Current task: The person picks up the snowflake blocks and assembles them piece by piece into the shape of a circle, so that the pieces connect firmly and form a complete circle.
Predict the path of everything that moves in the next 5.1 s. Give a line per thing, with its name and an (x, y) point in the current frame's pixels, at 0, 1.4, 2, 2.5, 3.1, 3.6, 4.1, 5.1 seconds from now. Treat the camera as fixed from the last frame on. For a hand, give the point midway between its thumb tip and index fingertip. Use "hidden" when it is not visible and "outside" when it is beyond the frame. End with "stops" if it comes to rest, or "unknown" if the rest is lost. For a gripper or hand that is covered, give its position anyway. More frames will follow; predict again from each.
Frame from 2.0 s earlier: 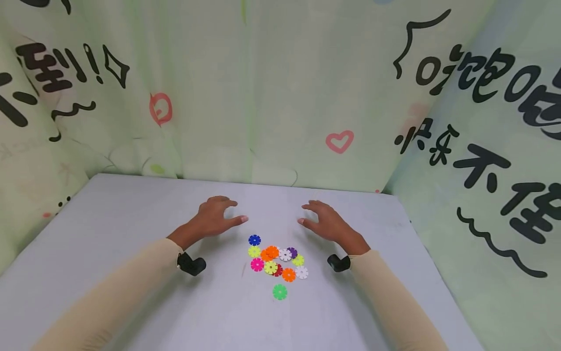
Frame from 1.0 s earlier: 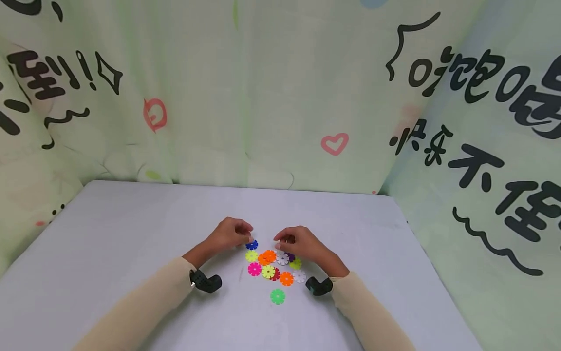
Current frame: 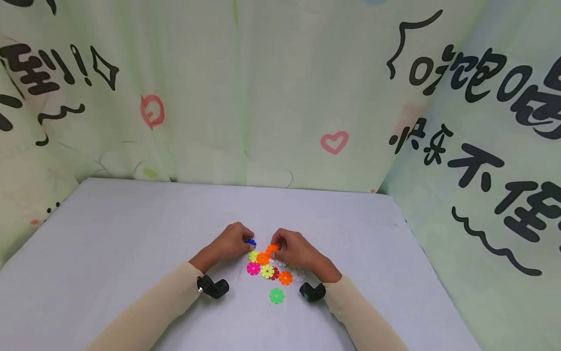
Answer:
orange snowflake block: (272, 250) (271, 238) (268, 237) (264, 238) (264, 240) (261, 237) (260, 238) (257, 242)
white snowflake block: (281, 259) (281, 259) (281, 259) (281, 259) (281, 259) (281, 256) (281, 252) (273, 237)
right hand: (280, 248) (280, 235) (277, 234) (276, 236) (277, 240) (288, 254) (288, 251) (280, 232)

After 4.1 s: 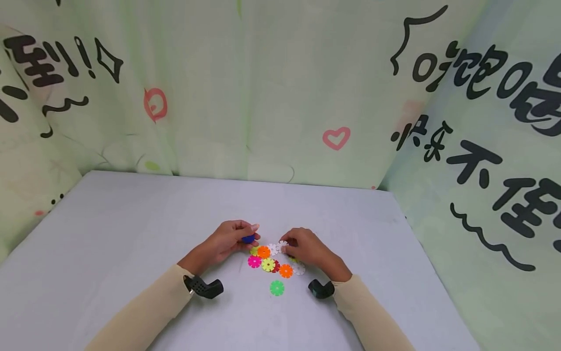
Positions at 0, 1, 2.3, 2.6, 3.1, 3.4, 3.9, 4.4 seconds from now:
orange snowflake block: (261, 232) (258, 235) (259, 231) (256, 231) (257, 231) (254, 234) (248, 229) (244, 233)
white snowflake block: (282, 246) (275, 230) (266, 225) (264, 226) (264, 226) (263, 227) (252, 219) (249, 224)
left hand: (264, 228) (266, 228) (268, 224) (267, 226) (268, 224) (268, 225) (260, 217) (259, 217)
right hand: (288, 245) (281, 226) (276, 221) (274, 222) (275, 223) (276, 224) (274, 240) (271, 249)

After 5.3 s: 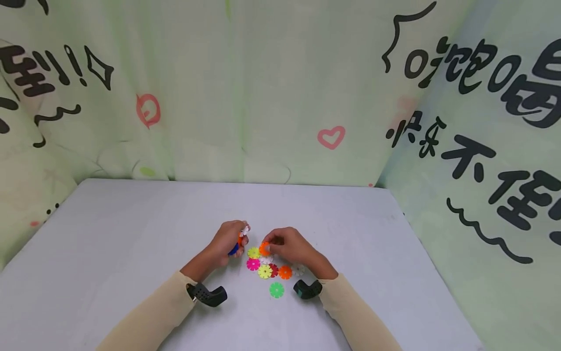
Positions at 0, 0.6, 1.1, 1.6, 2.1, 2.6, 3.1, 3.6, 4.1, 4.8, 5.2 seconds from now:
orange snowflake block: (265, 249) (267, 240) (266, 235) (264, 231) (260, 232) (259, 233) (257, 231) (260, 231) (256, 232) (254, 230) (250, 223)
right hand: (274, 246) (276, 236) (277, 233) (274, 227) (272, 229) (271, 229) (270, 228) (273, 227) (270, 230) (279, 226) (286, 231)

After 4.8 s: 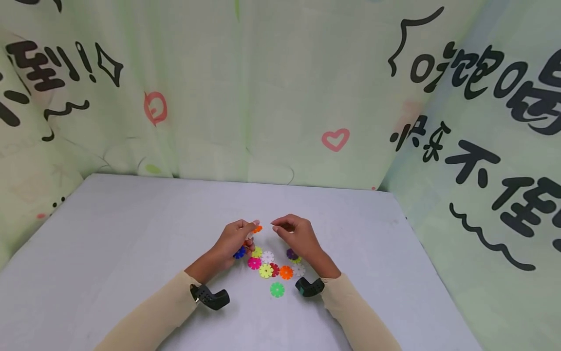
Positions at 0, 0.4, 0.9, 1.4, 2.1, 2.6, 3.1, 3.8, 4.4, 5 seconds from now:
blue snowflake block: (239, 252) (243, 251) (241, 254) (241, 256) (239, 261) (237, 262) (238, 262) (243, 260) (241, 261) (238, 265)
purple snowflake block: (292, 253) (292, 253) (292, 253) (292, 253) (291, 250) (281, 238) (271, 232) (266, 226) (263, 228) (261, 231)
right hand: (281, 225) (289, 231) (298, 241) (298, 249) (296, 245) (289, 234) (280, 229) (276, 220) (272, 225) (271, 227)

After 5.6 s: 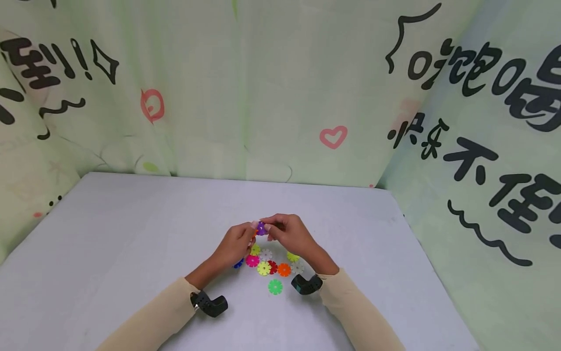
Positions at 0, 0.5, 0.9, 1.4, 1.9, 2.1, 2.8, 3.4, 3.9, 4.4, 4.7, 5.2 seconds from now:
blue snowflake block: (238, 262) (238, 258) (239, 258) (235, 257) (233, 258) (235, 261) (240, 268) (238, 271) (238, 271) (233, 271) (235, 273) (236, 269)
orange snowflake block: hidden hidden hidden (235, 249) (233, 248) (233, 251) (237, 258) stops
white snowflake block: hidden hidden hidden hidden hidden (235, 242) (238, 248) hidden hidden hidden (239, 253) (235, 249)
purple snowflake block: (261, 228) (257, 225) (251, 221) (250, 222) (246, 223) (245, 226) (246, 230) (250, 235) (251, 237) (248, 238) (248, 239) (245, 233)
white snowflake block: (266, 254) (266, 254) (266, 254) (266, 254) (266, 254) (267, 252) (266, 237) (263, 233) (261, 231) (257, 233) (256, 233) (252, 227)
left hand: (268, 230) (264, 224) (257, 221) (258, 221) (255, 218) (255, 219) (257, 222) (262, 226) (264, 229) (261, 230) (261, 230) (257, 223)
right hand: (270, 225) (271, 221) (273, 230) (272, 249) (270, 252) (272, 251) (274, 233) (272, 228) (271, 227) (268, 234) stops

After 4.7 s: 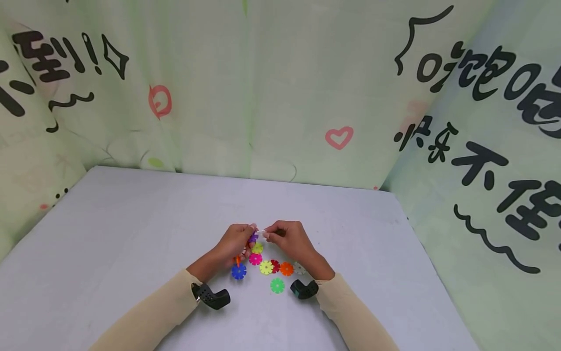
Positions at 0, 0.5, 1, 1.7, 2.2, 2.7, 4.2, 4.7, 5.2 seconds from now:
blue snowflake block: (238, 271) (240, 267) (248, 267) (247, 271) (246, 272) (249, 274) (256, 275) (253, 269) (251, 266)
orange snowflake block: (238, 261) (237, 257) (242, 259) (241, 262) (241, 263) (244, 265) (249, 267) (245, 261) (243, 258)
purple snowflake block: (252, 238) (249, 232) (241, 231) (244, 237) (244, 237) (249, 238) hidden hidden (242, 234)
white snowflake block: (260, 232) (257, 226) (246, 223) (250, 228) (250, 231) (257, 232) hidden hidden hidden
yellow snowflake block: (257, 248) (257, 248) (257, 247) (265, 245) (269, 235) (269, 226) (265, 227) (255, 219) (251, 217)
left hand: (266, 229) (262, 222) (255, 217) (264, 223) (264, 226) (269, 228) (270, 229) (263, 220) (259, 219)
right hand: (272, 233) (272, 234) (264, 245) (272, 241) (277, 229) (278, 221) (276, 223) (276, 226) (277, 249)

